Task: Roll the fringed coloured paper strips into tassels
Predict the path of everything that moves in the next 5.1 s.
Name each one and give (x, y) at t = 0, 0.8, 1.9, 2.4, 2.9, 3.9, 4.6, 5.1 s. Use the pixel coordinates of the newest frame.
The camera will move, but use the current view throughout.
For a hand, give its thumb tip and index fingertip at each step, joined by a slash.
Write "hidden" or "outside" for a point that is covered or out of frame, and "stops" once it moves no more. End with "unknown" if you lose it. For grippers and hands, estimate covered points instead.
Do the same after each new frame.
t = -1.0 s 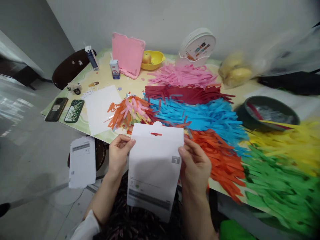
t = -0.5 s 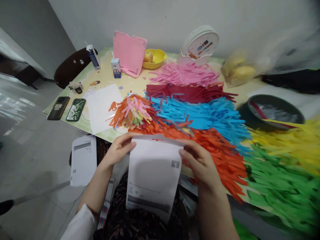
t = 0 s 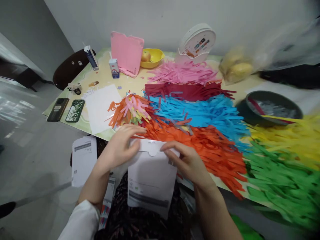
white cardboard packet with tassel picture: (151, 177) (150, 182) (154, 181) (167, 178) (152, 171) (132, 162) (133, 151) (115, 170)
thin adhesive backing strip: hidden hidden (136, 141) (127, 137) hidden hidden hidden hidden
left hand: (139, 140)/(147, 136) (150, 148)/(148, 148) (136, 133)/(136, 136) (115, 127)/(117, 134) (89, 91)/(91, 94) (144, 129)/(142, 135) (136, 130)/(135, 130) (119, 151)/(121, 151)
right hand: (165, 150)/(161, 152) (161, 151)/(156, 153) (165, 144)/(162, 144) (171, 139)/(166, 137) unknown

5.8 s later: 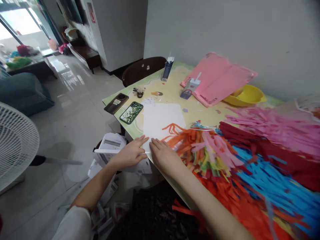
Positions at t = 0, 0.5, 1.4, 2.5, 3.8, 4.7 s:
white cardboard packet with tassel picture: (125, 161) (124, 161) (124, 162) (179, 205) (161, 142) (161, 136)
bunch of multicoloured paper tassels: (206, 151) (206, 151) (206, 151) hidden (197, 139) (190, 173)
left hand: (147, 156)/(144, 159) (146, 158)/(143, 162) (147, 158)/(144, 160) (160, 161)/(159, 155) (160, 158)/(158, 145) (162, 162)/(168, 153)
right hand: (154, 151)/(149, 143) (156, 131)/(152, 130) (148, 131)/(144, 130) (190, 184)/(202, 171) (196, 146)/(192, 135) (189, 205)/(169, 189)

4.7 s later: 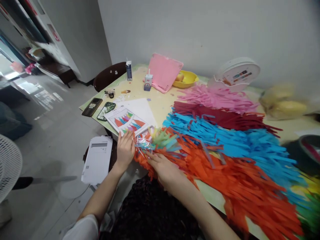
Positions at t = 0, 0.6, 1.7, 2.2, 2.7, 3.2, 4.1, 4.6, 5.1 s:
white cardboard packet with tassel picture: (127, 123) (131, 124) (127, 123) (130, 124) (130, 125) (123, 126) (196, 195) (192, 191) (188, 194)
bunch of multicoloured paper tassels: (155, 143) (155, 146) (150, 137) (150, 142) (151, 135) (145, 129) (196, 172) (187, 170) hidden
left hand: (133, 141)/(136, 133) (135, 143)/(139, 137) (132, 141)/(135, 136) (133, 143)/(137, 137) (123, 135)/(123, 140) (128, 137)/(128, 145) (170, 200)/(164, 164) (179, 200)/(174, 186) (182, 199)/(179, 190)
right hand: (156, 164)/(142, 160) (149, 153)/(142, 145) (136, 146)/(132, 140) (136, 145)/(131, 142) (144, 147)/(137, 139) (133, 146)/(129, 142) (222, 195)/(222, 190) (207, 204)/(200, 182) unknown

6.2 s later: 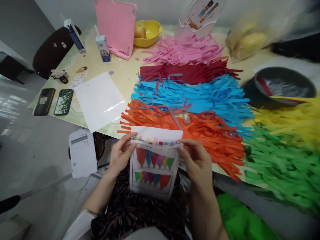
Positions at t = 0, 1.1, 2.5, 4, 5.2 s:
white cardboard packet with tassel picture: (154, 164) (157, 167) (155, 171) (156, 174) (157, 178)
left hand: (136, 143)/(137, 135) (137, 145)/(134, 144) (136, 146)/(139, 138) (150, 146)/(156, 143) (140, 155)/(155, 153)
right hand: (178, 147)/(177, 144) (182, 152)/(181, 143) (181, 153)/(177, 148) (174, 148)/(166, 145) (180, 161)/(168, 156)

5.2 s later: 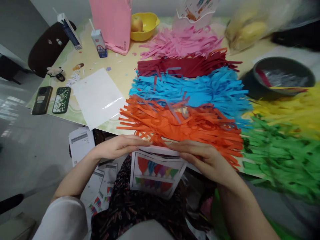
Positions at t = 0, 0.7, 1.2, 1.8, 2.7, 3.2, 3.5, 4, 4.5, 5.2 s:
white cardboard packet with tassel picture: (155, 171) (156, 170) (128, 159) (97, 154) (92, 157) (93, 157) (90, 158) (95, 154) (96, 155) (93, 158)
left hand: (138, 150)/(153, 147) (143, 150)/(149, 146) (128, 143)/(132, 136) (93, 145)/(97, 141) (97, 138)/(99, 137) (97, 139)/(100, 138) (96, 143)/(100, 143) (102, 138)/(104, 138) (102, 138)/(105, 138) (97, 143)/(101, 141)
right hand: (178, 154)/(167, 149) (172, 154)/(165, 148) (141, 142)/(133, 139) (108, 129)/(105, 128) (90, 112)/(84, 113) (94, 114)/(90, 112) (105, 125)/(100, 119) (105, 125)/(100, 120) (97, 106)/(93, 107) (113, 90)/(119, 78)

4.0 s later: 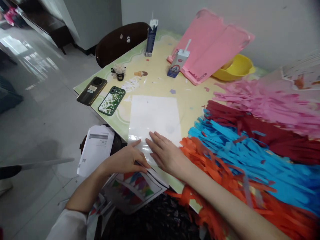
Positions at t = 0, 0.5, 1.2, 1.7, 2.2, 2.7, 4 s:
white cardboard packet with tassel picture: (135, 189) (135, 189) (140, 203) outside outside outside outside
left hand: (150, 171)/(151, 172) (149, 171)/(150, 171) (149, 183)/(154, 181) (224, 223)/(224, 214) outside/(242, 236) outside/(240, 231) outside/(246, 232)
right hand: (152, 150)/(146, 140) (152, 123)/(145, 120) (232, 146)/(257, 136) outside outside outside outside

